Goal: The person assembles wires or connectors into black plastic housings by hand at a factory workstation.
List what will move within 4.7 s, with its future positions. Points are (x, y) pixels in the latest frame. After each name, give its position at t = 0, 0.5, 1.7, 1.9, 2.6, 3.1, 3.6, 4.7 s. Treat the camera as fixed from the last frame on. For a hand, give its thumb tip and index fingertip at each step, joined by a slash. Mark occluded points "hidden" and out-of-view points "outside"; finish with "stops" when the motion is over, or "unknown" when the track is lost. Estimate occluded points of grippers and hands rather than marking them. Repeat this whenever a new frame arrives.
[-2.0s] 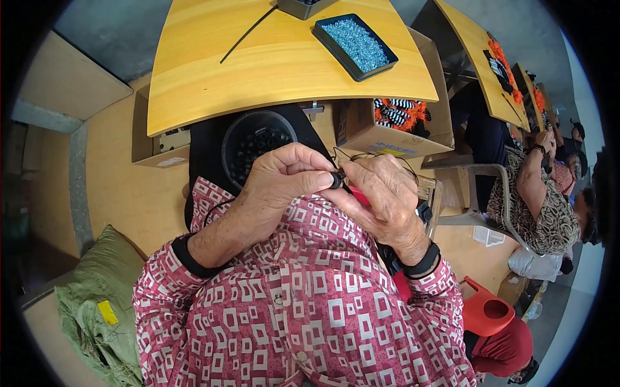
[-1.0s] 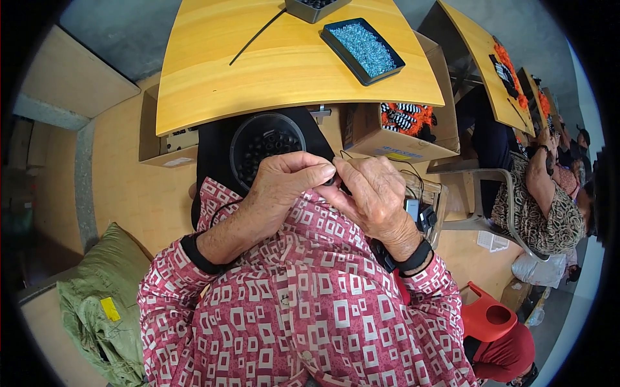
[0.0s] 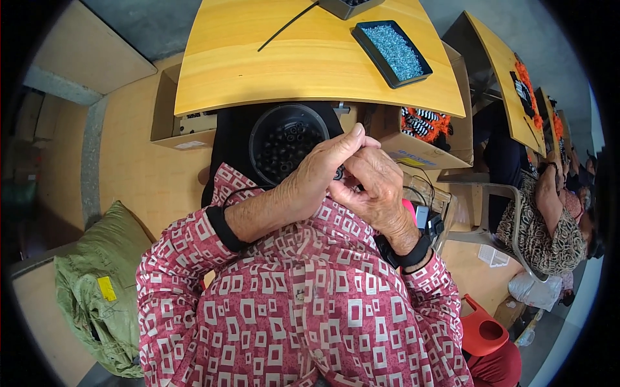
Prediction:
round black plastic housing: (338, 174) hidden (358, 168) (351, 166) (380, 126) (411, 93) hidden hidden
left hand: (356, 131)/(377, 151) (355, 136)/(373, 158) (339, 153)/(349, 156) (333, 153)/(344, 154) (335, 153)/(348, 153) (331, 152)/(342, 152) (331, 147)/(336, 123) (166, 110)/(175, 102)
right hand: (337, 178)/(344, 164) (329, 184)/(339, 174) (349, 173)/(360, 163) (347, 171)/(357, 159) (368, 130)/(390, 108) (400, 99)/(419, 85) (342, 143)/(352, 121) (344, 144)/(351, 127)

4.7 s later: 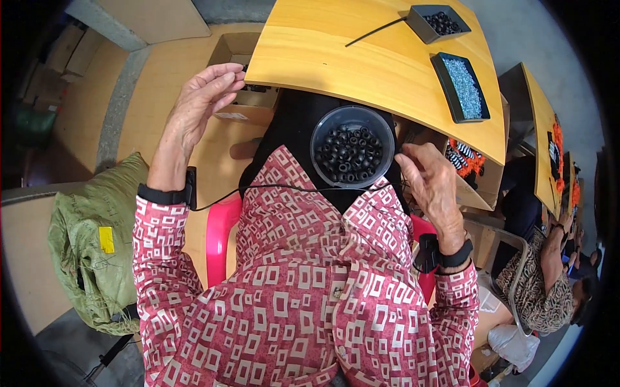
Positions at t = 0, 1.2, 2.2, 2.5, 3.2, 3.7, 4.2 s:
clear plastic bowl of black housings: (353, 148) (401, 69) (405, 68) (404, 62) (401, 22) outside (421, 1)
left hand: (231, 71)/(240, 67) (332, 188)/(336, 177) (398, 67)/(410, 54) (371, 32)/outside outside outside outside
right hand: (402, 160)/(411, 146) (438, 88)/(434, 83) (436, 94)/(437, 83) (442, 94)/(443, 77) (467, 25)/(436, 13) (489, 12)/outside (487, 13)/outside

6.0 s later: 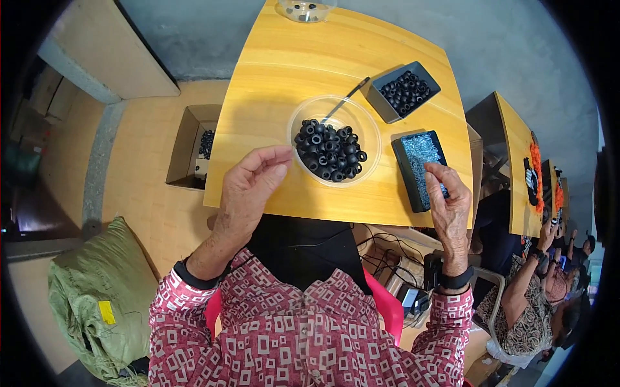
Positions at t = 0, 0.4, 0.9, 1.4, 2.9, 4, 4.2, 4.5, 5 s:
round black plastic housing: hidden hidden hidden hidden (352, 217) (368, 214) stops
left hand: (280, 167)/(285, 150) (294, 171)/(296, 146) (275, 179)/(282, 164) (286, 188)/(292, 176) (351, 224)/(357, 208) (367, 223)/(370, 207) stops
right hand: (432, 176)/(431, 168) (441, 145)/(439, 137) (424, 136)/(421, 128) (351, 157)/(348, 143) (419, 179)/(419, 168) (428, 170)/(430, 158) (429, 172)/(429, 161) (416, 169)/(416, 157) (417, 171)/(419, 165)

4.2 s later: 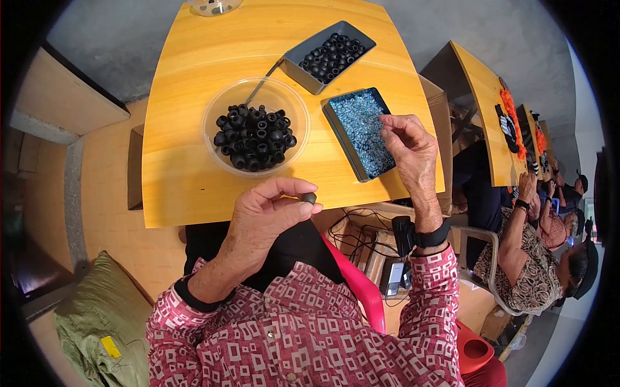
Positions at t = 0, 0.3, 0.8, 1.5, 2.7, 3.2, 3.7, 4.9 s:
small bluish metal spring: hidden hidden hidden hidden hidden (368, 118) (371, 117) (326, 209)
right hand: (384, 132)/(381, 120) (367, 132)/(365, 119) (370, 135)/(371, 127) (387, 125)/(383, 120) (379, 129)/(382, 124) (370, 122)/(370, 117) (376, 122)/(376, 115) (331, 217)/(335, 208)

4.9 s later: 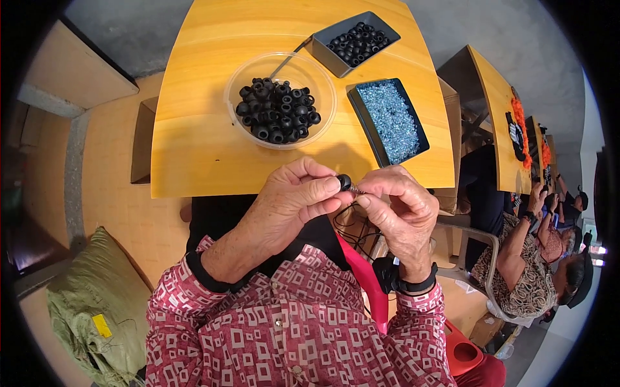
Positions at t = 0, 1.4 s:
small bluish metal spring: (356, 192) (342, 191)
right hand: (360, 201)/(365, 191) (347, 199)/(352, 187)

